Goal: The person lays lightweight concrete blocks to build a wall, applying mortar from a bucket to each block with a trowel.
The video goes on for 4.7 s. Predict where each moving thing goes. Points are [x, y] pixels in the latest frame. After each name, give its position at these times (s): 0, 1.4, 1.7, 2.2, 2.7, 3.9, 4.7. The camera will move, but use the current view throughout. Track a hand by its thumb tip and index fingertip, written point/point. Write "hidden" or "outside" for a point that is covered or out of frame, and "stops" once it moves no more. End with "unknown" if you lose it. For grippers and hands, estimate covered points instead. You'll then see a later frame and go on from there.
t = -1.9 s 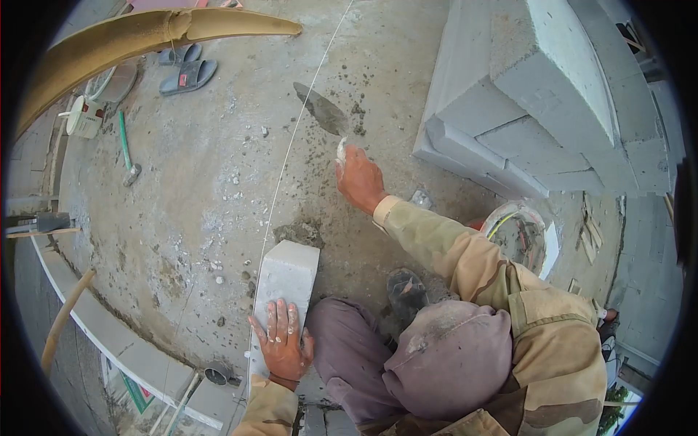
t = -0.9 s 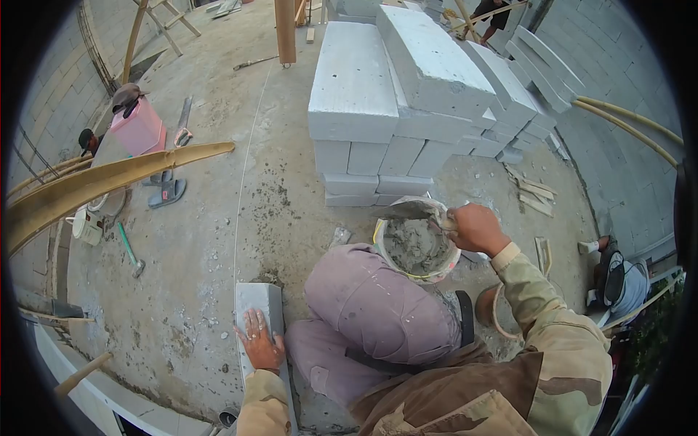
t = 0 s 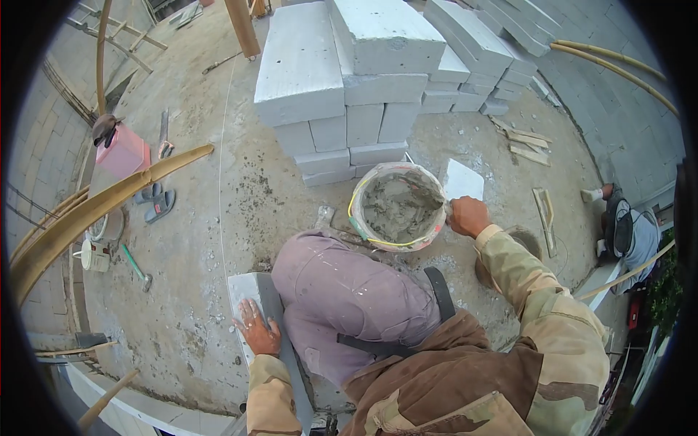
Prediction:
pointed mortar trowel: [423, 193] hidden hidden hidden hidden hidden [410, 202]
long white lightweight concrete block: [300, 65] [296, 67] [305, 72] [264, 98] [218, 153] [256, 182] [244, 177]
left hand: [269, 321]/[248, 300] [281, 86]/[280, 137] [276, 85]/[274, 112] [235, 137]/[228, 173] [223, 232]/[185, 260] [245, 224]/[246, 235] [240, 236]/[240, 252]
right hand: [453, 217]/[457, 212] [265, 20]/[284, 9] [276, 19]/[293, 18] [237, 34]/[253, 28] [199, 69]/[211, 75] [243, 100]/[251, 103] [232, 110]/[240, 110]

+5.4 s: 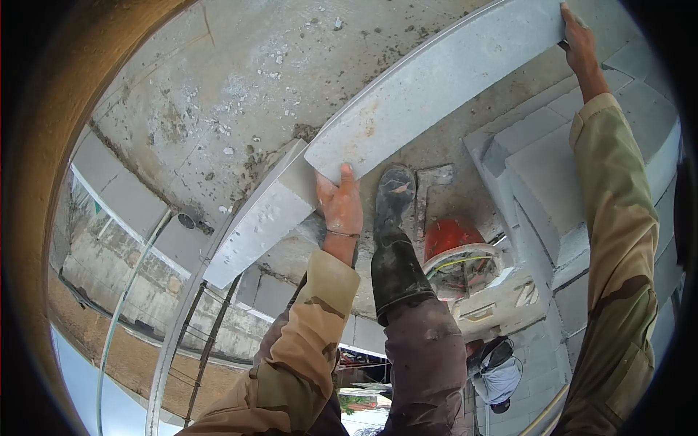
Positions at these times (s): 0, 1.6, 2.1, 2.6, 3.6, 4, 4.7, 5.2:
long white lightweight concrete block: [431, 85] [448, 136] [442, 164] [434, 192] [407, 424] [344, 377] [321, 391] [317, 409]
L-shaped metal chopping blade: [426, 181] [426, 181] [426, 181] [426, 181] [426, 181] [426, 181] [379, 306] [374, 289]
left hand: [345, 162]/[324, 148] [340, 189]/[359, 175] unknown
right hand: [550, 29]/[553, 9] [533, 16]/[586, 51] unknown

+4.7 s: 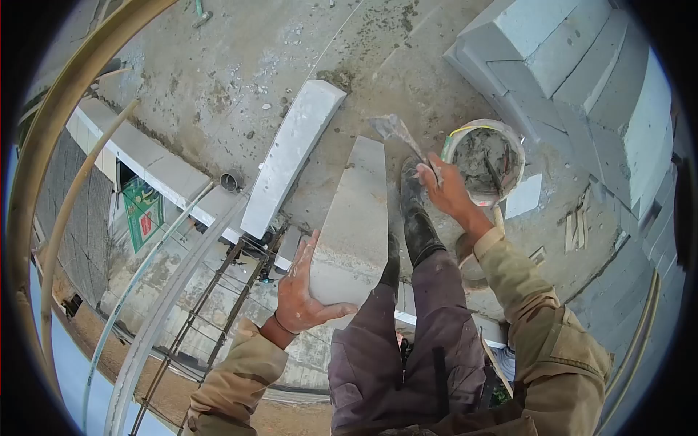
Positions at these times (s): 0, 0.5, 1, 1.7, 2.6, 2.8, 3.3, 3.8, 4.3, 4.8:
long white lightweight concrete block: [354, 229] [349, 249] [351, 278] [347, 286] [326, 274] [332, 274] [326, 277] [326, 275] [326, 274] [328, 268]
L-shaped metal chopping blade: [397, 130] [399, 154] [417, 292] [434, 301] [372, 272] [361, 268] [357, 227] [334, 238] [329, 165] [314, 227]
left hand: [356, 311]/[311, 239] [354, 315]/[317, 235] [335, 281]/[311, 260] [327, 287]/[307, 272] [296, 278]/[291, 272] [304, 281]/[300, 273] stops
right hand: [417, 172]/[422, 164] [416, 176]/[423, 167] [446, 349]/[452, 334] [445, 365]/[459, 350] [427, 349]/[424, 333] [405, 347]/[407, 327] [413, 295]/[412, 263] [389, 322]/[394, 281] [366, 346]/[382, 294] [370, 287]/[381, 238]

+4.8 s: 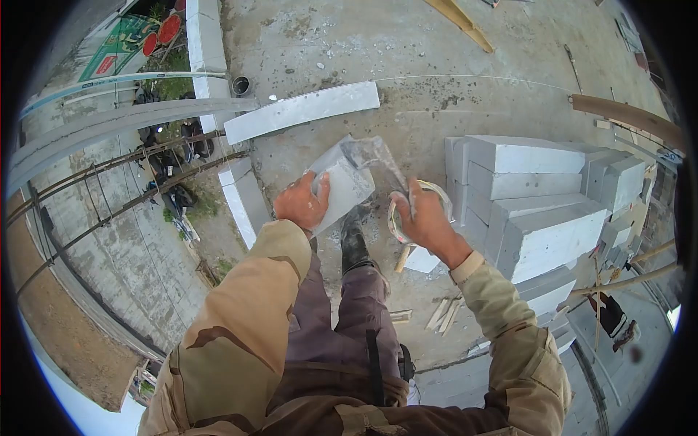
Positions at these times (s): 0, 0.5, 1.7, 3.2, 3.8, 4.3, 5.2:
L-shaped metal chopping blade: [376, 153] [376, 144] [427, 141] [444, 166] [394, 161] [435, 165] [392, 134]
right hand: [405, 191]/[415, 178] [397, 201]/[408, 187] [418, 201]/[427, 189] [426, 225]/[436, 200] [414, 209]/[421, 193] [429, 212]/[440, 195] [396, 177]/[403, 176]

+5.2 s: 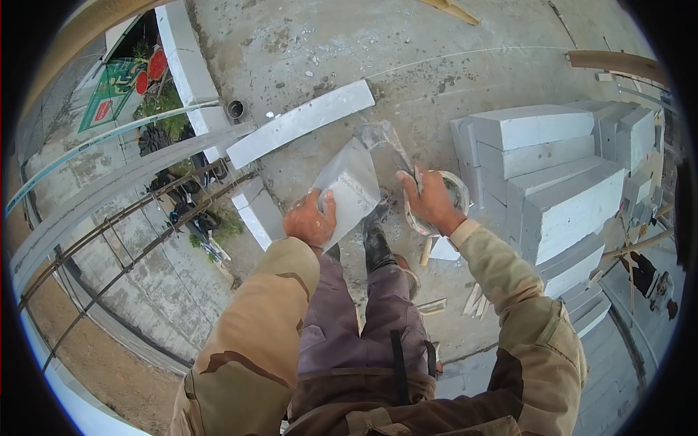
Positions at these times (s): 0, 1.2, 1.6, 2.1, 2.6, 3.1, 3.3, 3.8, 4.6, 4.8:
L-shaped metal chopping blade: [385, 135] [379, 170] [378, 167] [382, 152] [382, 159] [399, 189] [453, 194] [393, 198] [405, 182] [423, 189]
right hand: [397, 179]/[405, 176] [399, 200]/[407, 193] [388, 188]/[399, 184] [399, 186]/[408, 173] [403, 183]/[410, 174] [416, 220]/[424, 209] [447, 245]/[451, 225] [414, 232]/[424, 214] [421, 217]/[430, 199] [431, 231]/[442, 209]

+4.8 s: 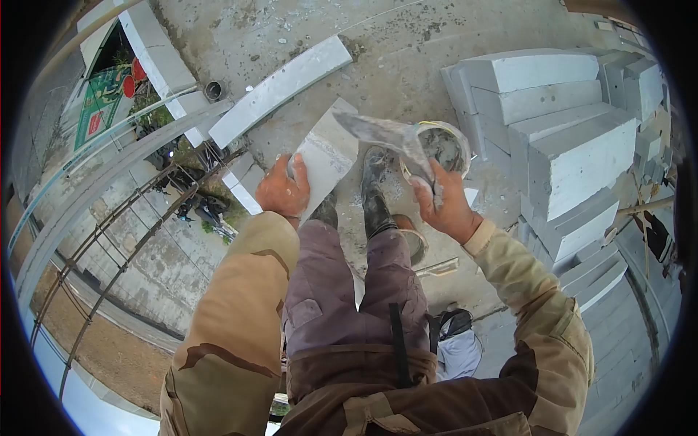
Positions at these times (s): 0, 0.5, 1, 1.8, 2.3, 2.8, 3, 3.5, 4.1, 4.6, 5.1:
L-shaped metal chopping blade: [398, 137] [372, 119] [374, 147] [387, 116] [369, 135] [384, 95] [358, 110] [355, 118] [369, 136] [402, 124] [365, 123]
right hand: [413, 185]/[424, 159] [402, 171]/[414, 153] [395, 181]/[407, 169] [401, 167]/[409, 157] [384, 163]/[397, 150] [389, 151]/[402, 139] [384, 140]/[396, 129] [379, 147]/[391, 135] [387, 169]/[397, 161] [407, 178]/[411, 172] [382, 156]/[392, 143]

